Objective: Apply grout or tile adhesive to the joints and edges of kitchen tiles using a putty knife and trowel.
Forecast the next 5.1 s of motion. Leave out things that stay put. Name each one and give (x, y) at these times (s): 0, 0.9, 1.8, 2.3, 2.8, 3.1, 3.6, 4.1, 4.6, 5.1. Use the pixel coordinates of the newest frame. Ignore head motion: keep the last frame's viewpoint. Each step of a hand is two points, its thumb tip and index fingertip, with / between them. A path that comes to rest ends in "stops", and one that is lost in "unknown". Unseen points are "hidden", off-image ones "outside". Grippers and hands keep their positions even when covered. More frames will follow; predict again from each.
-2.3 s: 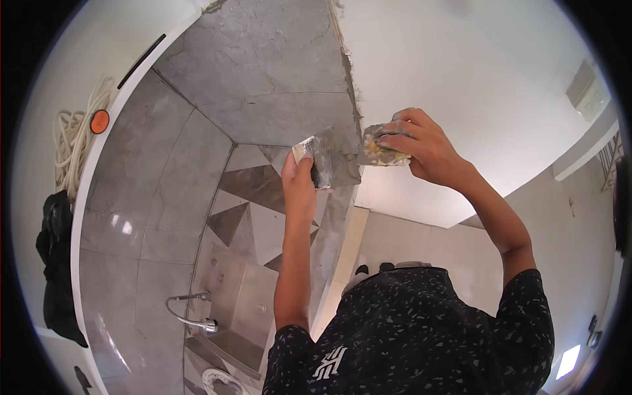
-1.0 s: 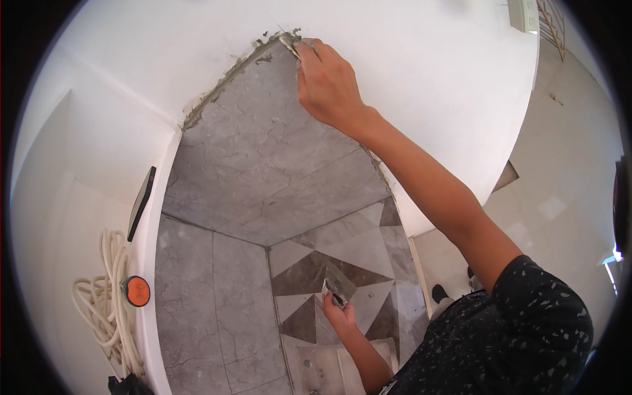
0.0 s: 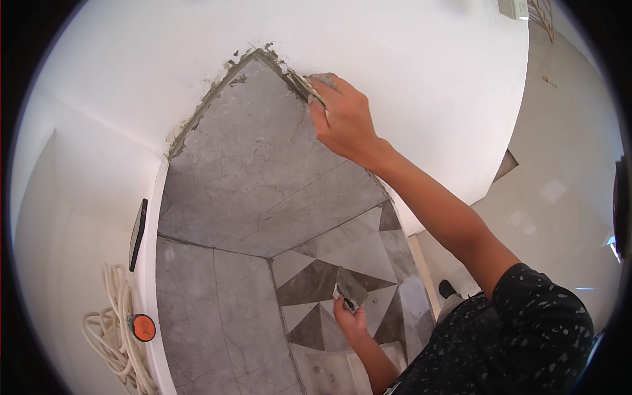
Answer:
metal putty scraper with pale grip: (350, 289) (332, 248) (353, 292) (350, 287) (348, 291) (349, 299) (359, 295) (346, 291) (345, 300) (346, 298)
putty scraper with yellow grip: (309, 89) (369, 229) (311, 109) (331, 121) (344, 130) (331, 138) (350, 275) (296, 53) (257, 61) (290, 59)
left hand: (338, 297)/(339, 291) (333, 267)/(323, 260) (348, 302)/(346, 297) (345, 299)/(342, 294) (342, 303)/(339, 298) (343, 309)/(339, 304) (344, 295)/(346, 285) (335, 297)/(335, 288) (335, 308)/(334, 298) (337, 307)/(336, 297)
right hand: (315, 106)/(309, 87) (381, 223)/(372, 220) (320, 130)/(318, 108) (341, 144)/(338, 124) (347, 146)/(342, 127) (343, 149)/(337, 131) (371, 260)/(352, 255) (314, 68)/(299, 51) (280, 46)/(261, 47) (317, 55)/(286, 51)

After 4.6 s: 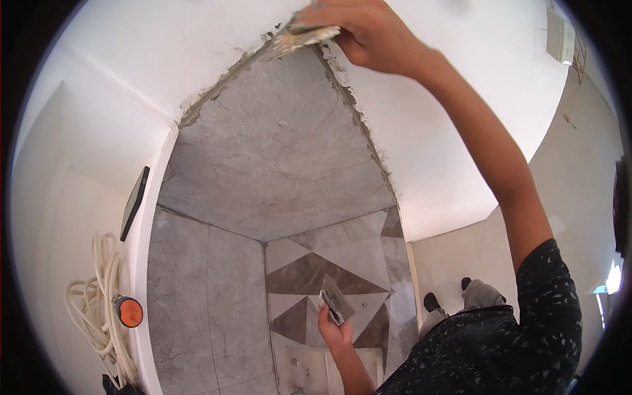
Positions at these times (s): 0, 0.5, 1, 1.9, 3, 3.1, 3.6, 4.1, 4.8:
metal putty scraper with pale grip: (335, 299) (336, 297) (344, 298) (376, 273) (364, 273) (363, 264) (346, 270) (336, 285) (342, 283)
putty scraper with yellow grip: (299, 39) (333, 45) (371, 128) (428, 252) (420, 240) (413, 242) (394, 153) (320, 60) (344, 84)
left hand: (324, 306)/(325, 296) (326, 305)/(327, 295) (332, 305)/(333, 297) (367, 278)/(371, 270) (367, 295)/(352, 286) (369, 291)/(357, 282) (349, 284)/(343, 276) (335, 299)/(333, 294) (339, 296)/(337, 292)
right hand: (327, 29)/(307, 26) (361, 48)/(331, 36) (379, 134)/(375, 120) (443, 253)/(431, 251) (429, 248)/(420, 244) (425, 248)/(413, 242) (403, 166)/(396, 161) (329, 92)/(334, 82) (351, 125)/(354, 114)

